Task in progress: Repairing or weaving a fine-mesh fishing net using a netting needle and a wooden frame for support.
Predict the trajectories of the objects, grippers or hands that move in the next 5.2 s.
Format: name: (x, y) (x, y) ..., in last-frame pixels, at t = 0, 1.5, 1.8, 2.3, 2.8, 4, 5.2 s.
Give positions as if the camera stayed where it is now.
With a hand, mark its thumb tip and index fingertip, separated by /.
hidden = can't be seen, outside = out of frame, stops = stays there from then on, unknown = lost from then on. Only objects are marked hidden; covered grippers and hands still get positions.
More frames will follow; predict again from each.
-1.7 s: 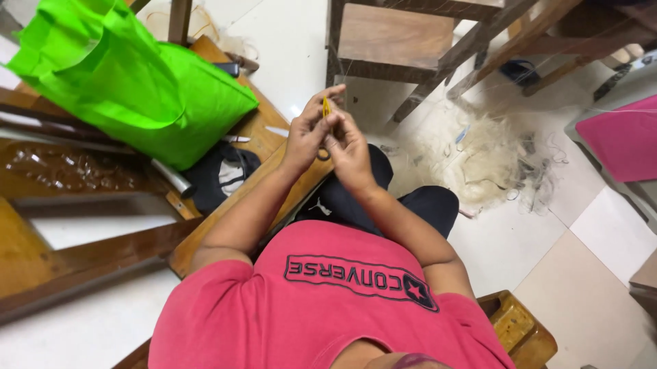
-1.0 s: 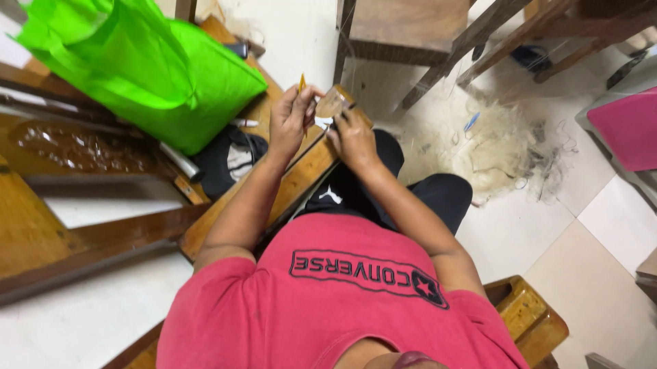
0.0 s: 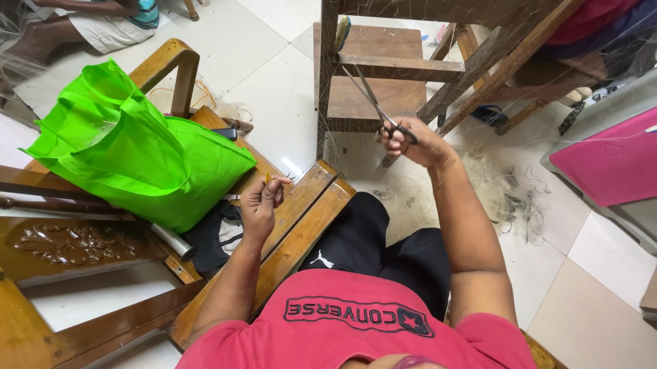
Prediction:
yellow netting needle: (269, 180) (268, 182) (253, 181) (273, 173) (326, 172) (446, 191) (452, 215)
black-handled metal scissors: (379, 110) (371, 67) (309, 172) (294, 210) (329, 205) stops
fine-mesh clear fishing net: (400, 67) (400, 67) (400, 67) (400, 67) (400, 67) (412, 81) (431, 100)
left hand: (275, 181)/(289, 182) (276, 182)/(289, 183) (262, 181)/(275, 180) (280, 177)/(292, 178) (332, 174)/(341, 176) (375, 191)/(385, 196) (404, 217)/(408, 214)
right hand: (394, 137)/(385, 134) (372, 99)/(377, 97) (327, 183)/(330, 170) (300, 204)/(299, 210) (333, 196)/(339, 161) (447, 192)/(439, 189) (425, 219)/(432, 197)

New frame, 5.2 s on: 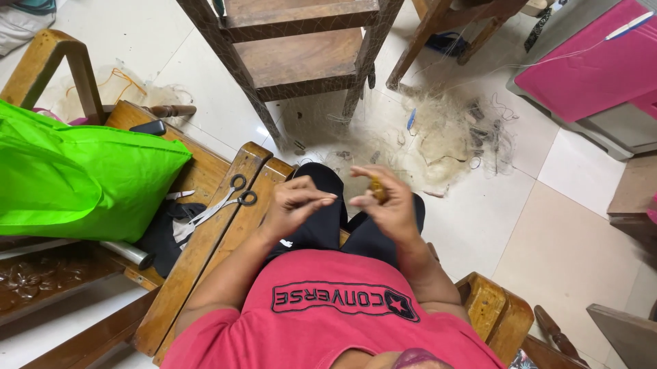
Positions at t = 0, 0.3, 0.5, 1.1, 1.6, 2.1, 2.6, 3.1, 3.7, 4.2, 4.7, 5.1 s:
yellow netting needle: (378, 190) (370, 164) (394, 79) (414, 51) (415, 72) (414, 79) (413, 81) (409, 79) (408, 78) (405, 76) (399, 72) (395, 72)
fine-mesh clear fishing net: (328, 67) (320, 21) outside outside outside outside outside outside outside outside outside outside
left hand: (329, 201)/(332, 197) (338, 170)/(342, 168) (325, 89)/(327, 85) (279, 82)/(268, 72) (271, 97)/(261, 83) (282, 82)/(270, 52) (356, 4)/outside (340, 8)/outside outside (345, 6)/(347, 6) (351, 19)/(350, 17) (344, 40)/(337, 32)
right hand: (351, 199)/(356, 173) (343, 170)/(344, 164) (376, 76)/(370, 79) (424, 43)/(428, 45) (410, 71)/(420, 63) (415, 73)/(416, 65) (416, 74)/(417, 66) (415, 73)/(414, 64) (416, 71)/(411, 64) (411, 69)/(408, 61) (406, 71)/(403, 57) (408, 72)/(395, 52)

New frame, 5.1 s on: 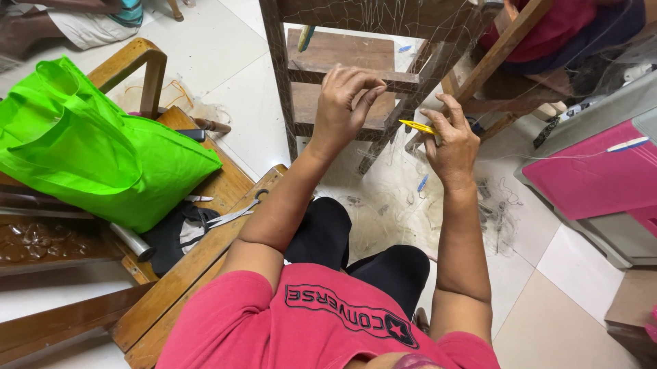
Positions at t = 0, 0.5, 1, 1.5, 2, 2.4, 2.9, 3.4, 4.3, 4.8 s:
yellow netting needle: (420, 127) (407, 130) (404, 125) (426, 131) (422, 113) (420, 107) (423, 110) (463, 138) (514, 188) (539, 219)
fine-mesh clear fishing net: (402, 46) (403, 52) (389, 47) (386, 66) (383, 86) (385, 86) (382, 76) (388, 73) (383, 72) (375, 72)
left hand: (386, 92)/(382, 85) (389, 86)/(391, 84) (359, 92)/(359, 91) (347, 102)/(349, 100) (347, 113)/(350, 101) (325, 130)/(356, 115) (356, 135)/(359, 128) (349, 132)/(352, 128) (344, 134)/(348, 131) (341, 134)/(344, 132)
right hand: (430, 129)/(422, 112) (422, 131)/(411, 107) (395, 116)/(402, 99) (405, 123)/(438, 87) (453, 116)/(395, 69) (451, 111)/(392, 63) (454, 112)/(395, 64) (497, 148)/(440, 85) (557, 219)/(518, 142) (596, 267)/(578, 189)

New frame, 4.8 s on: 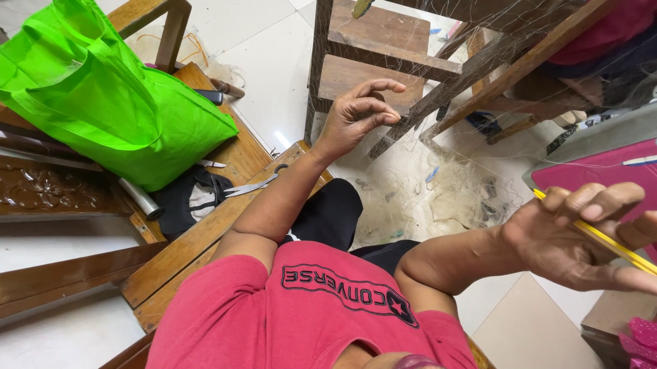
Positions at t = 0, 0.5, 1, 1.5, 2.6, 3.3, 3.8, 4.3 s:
yellow netting needle: (601, 236) (603, 255) (496, 169) (427, 152) (449, 124) (498, 134) (491, 147) (426, 135)
fine-mesh clear fishing net: (447, 56) (443, 61) (452, 77) (455, 79) (461, 62) (452, 69) stops
left hand: (395, 119)/(399, 117) (395, 118)/(398, 117) (402, 123)/(405, 119) (404, 126)/(406, 122) (409, 120)/(411, 103) (398, 109)/(400, 110) (400, 110)/(400, 111) (401, 115)/(402, 115)
right hand: (653, 291)/outside (645, 319)/(654, 238) (466, 142)/(468, 121) (406, 127)/(410, 123) (413, 103)/(417, 101) (457, 102)/(461, 103) (473, 131)/(482, 105) (414, 119)/(413, 110)

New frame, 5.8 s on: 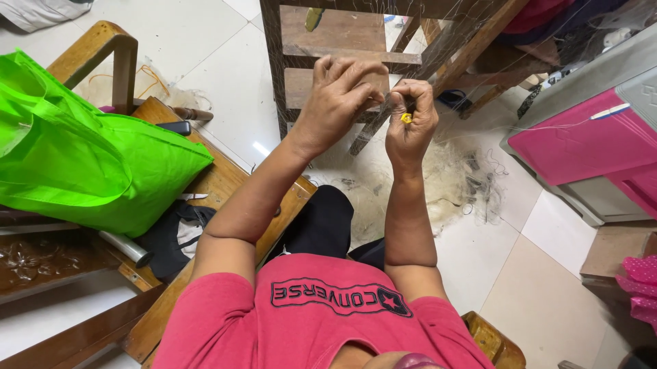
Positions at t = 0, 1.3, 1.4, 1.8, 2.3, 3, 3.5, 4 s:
yellow netting needle: (407, 118) (378, 139) (377, 145) (365, 149) (392, 125) (372, 59) (374, 63) (379, 43)
fine-mesh clear fishing net: (411, 43) (408, 55) (406, 55) (399, 53) (397, 47) (351, 55) (343, 39) (343, 35)
left hand: (385, 99)/(377, 95) (356, 109)/(360, 107) (353, 109)/(360, 107) (350, 105)/(359, 104) (349, 96)/(353, 97) (353, 93)/(354, 95) (353, 88)/(353, 94) (354, 85)/(352, 88)
right hand: (397, 91)/(395, 95) (362, 101)/(365, 98) (362, 102)/(364, 98) (356, 104)/(358, 100) (360, 103)/(370, 84) (391, 45)/(384, 50) (389, 45)/(388, 57) (387, 63)/(380, 62)

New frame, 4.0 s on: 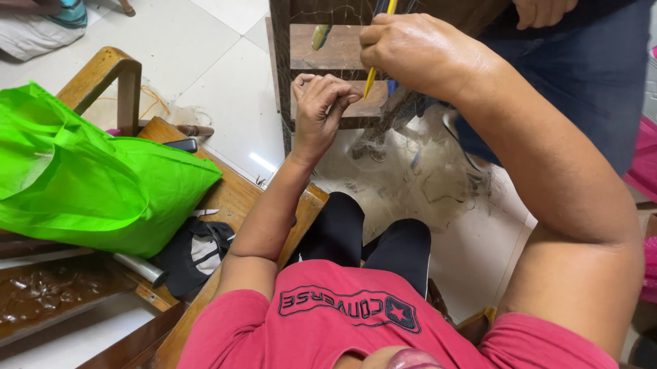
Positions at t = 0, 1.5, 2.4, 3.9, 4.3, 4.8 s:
yellow netting needle: (378, 51) (345, 144) (405, 135) (310, 242) (274, 236) (251, 232)
fine-mesh clear fishing net: (344, 46) (375, 32) (394, 54) (409, 70) (399, 65) (388, 59)
left hand: (358, 94)/(356, 96) (349, 83)/(353, 80) (337, 88)/(340, 90) (344, 98)/(347, 96) (360, 109)/(364, 103) (354, 105)/(361, 101)
right hand: (387, 70)/(380, 70) (333, 168)/(335, 173) (402, 140)/(375, 139) (262, 261)/(248, 255) (229, 249)/(202, 233) (208, 237)/(173, 215)

